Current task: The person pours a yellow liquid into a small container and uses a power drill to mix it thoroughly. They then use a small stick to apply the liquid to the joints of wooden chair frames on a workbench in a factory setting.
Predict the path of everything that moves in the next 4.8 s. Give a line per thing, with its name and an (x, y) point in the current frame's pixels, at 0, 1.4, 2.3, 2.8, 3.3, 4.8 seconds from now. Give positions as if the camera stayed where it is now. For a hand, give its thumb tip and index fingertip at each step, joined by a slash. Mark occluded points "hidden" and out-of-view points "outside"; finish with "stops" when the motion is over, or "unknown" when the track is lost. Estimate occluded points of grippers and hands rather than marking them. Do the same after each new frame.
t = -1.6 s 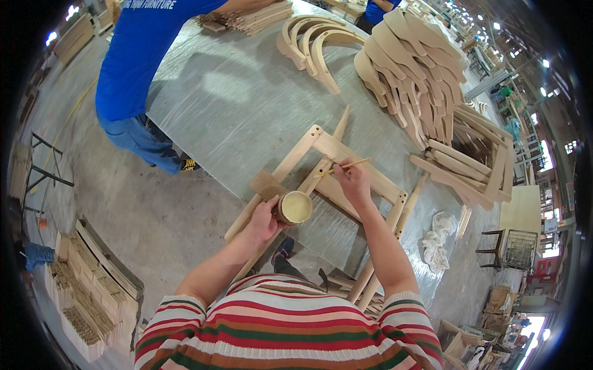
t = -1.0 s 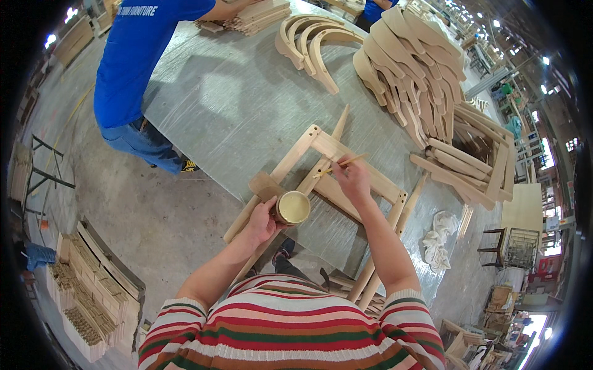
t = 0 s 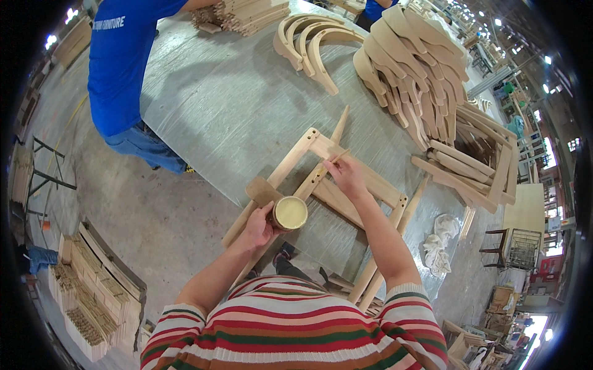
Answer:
small cup of yellow glue: (289, 214) (383, 210) (349, 237) (348, 241) (355, 235) (374, 235)
thin wooden glue stick: (335, 161) (422, 231) (430, 203) (429, 194) (430, 209) (436, 254)
left hand: (272, 201)/(285, 204) (366, 195)/(374, 198) (334, 223)/(342, 226) (333, 227)/(342, 230) (339, 219)/(349, 222) (359, 220)/(367, 223)
right hand: (327, 165)/(332, 165) (423, 226)/(418, 230) (421, 199)/(423, 201) (419, 192)/(420, 193) (423, 202)/(426, 201) (432, 248)/(430, 250)

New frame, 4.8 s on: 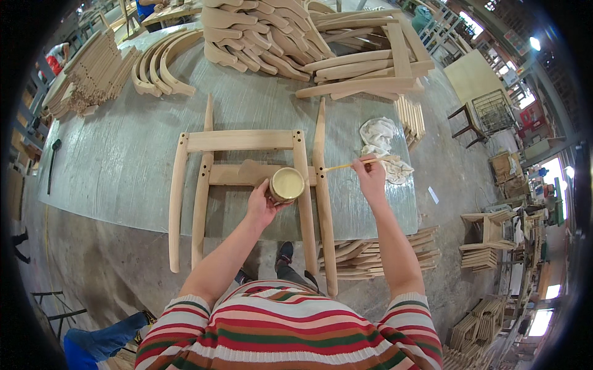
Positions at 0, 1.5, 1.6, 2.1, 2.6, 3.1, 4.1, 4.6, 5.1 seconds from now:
small cup of yellow glue: (286, 185) (278, 202) (280, 202) (370, 191) (380, 185) stops
thin wooden glue stick: (357, 164) (336, 157) (331, 163) (402, 198) (400, 197) (398, 202) stops
U-shaped wooden chair front frame: (241, 141) (241, 141) (241, 141) (241, 141) (241, 141) (241, 141) (146, 146) stops
H-shaped wooden chair back frame: (261, 176) (261, 176) (261, 176) (261, 176) (261, 176) (261, 176) (160, 178) stops
H-shaped wooden chair back frame: hidden hidden hidden hidden hidden hidden hidden (377, 266) (392, 277)
left hand: (266, 181)/(278, 179) (260, 199)/(272, 196) (262, 198)/(274, 196) (359, 176)/(359, 179) (337, 156)/(333, 160) (199, 249)/(188, 235) (118, 238)/(107, 231) (262, 267)/(264, 261) (271, 290)/(268, 283)
right hand: (356, 160)/(357, 163) (331, 163)/(333, 162) (332, 165)/(333, 164) (403, 209)/(400, 202) (405, 210)/(401, 207) (340, 246)/(339, 246) (228, 250)/(240, 250) (357, 278)/(367, 275) (390, 268)/(385, 269)

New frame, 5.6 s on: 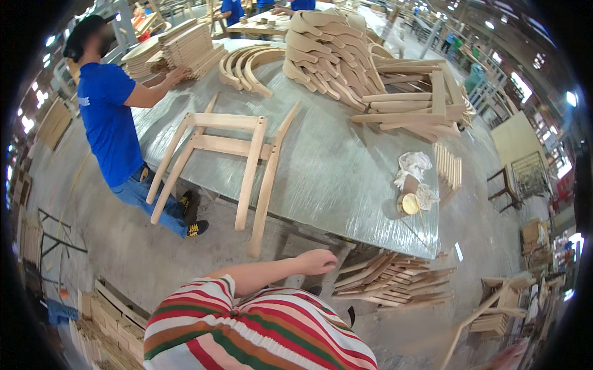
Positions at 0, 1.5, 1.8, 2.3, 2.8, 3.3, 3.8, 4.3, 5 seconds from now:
H-shaped wooden chair back frame: (230, 146) (230, 146) (230, 146) (204, 130) (178, 131) (172, 127) stops
H-shaped wooden chair back frame: (477, 314) (342, 199) (343, 202) (327, 191) (317, 191) (312, 175) (307, 175) (303, 167) (303, 167)
U-shaped wooden chair front frame: (438, 93) (438, 93) (438, 93) (438, 93) (438, 93) (438, 93) (443, 93) (411, 55) (312, 129)
left hand: (335, 270)/(338, 264) (274, 222)/(268, 214) (266, 220)/(254, 205) (212, 200)/(204, 182) (186, 194)/(179, 178) (244, 179)/(242, 160) (268, 170)/(269, 157) (346, 106)/(334, 85) (228, 184)/(227, 185)
right hand: (391, 301)/(388, 300) (387, 227)/(396, 214) (387, 226)/(397, 212) (372, 218)/(383, 206) (358, 218)/(371, 209) (390, 178)/(395, 175) (440, 109)/(438, 111) (397, 43)/(422, 40) (346, 185)/(348, 190)

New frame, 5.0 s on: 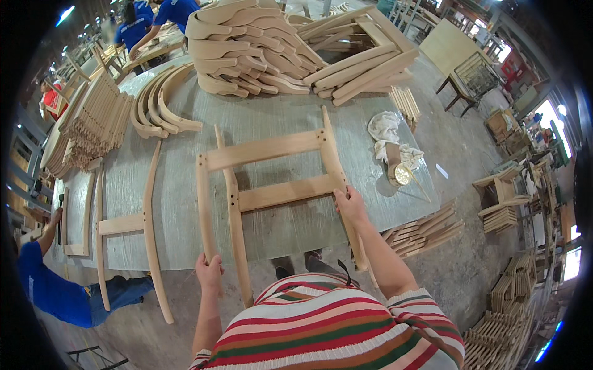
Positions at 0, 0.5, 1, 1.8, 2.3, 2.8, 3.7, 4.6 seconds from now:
small cup of yellow glue: (400, 175) (400, 175) (389, 173) (327, 205) (258, 255) (246, 244) (215, 238) (205, 188)
thin wooden glue stick: (419, 185) (419, 185) (424, 180) (404, 186) (256, 239) (224, 259) (223, 205) (230, 162)
left hand: (215, 257)/(213, 258) (262, 209)/(260, 201) (375, 161)/(373, 165) (307, 201)/(322, 198) (240, 243)/(255, 239) (231, 236)/(245, 229) (205, 234)/(220, 226) (197, 194)/(209, 185)
right hand: (331, 192)/(333, 193) (385, 183)/(377, 184) (422, 182)/(418, 182) (393, 180)/(390, 180) (267, 225)/(269, 222) (240, 248)/(241, 244) (232, 194)/(236, 195) (241, 151)/(246, 160)

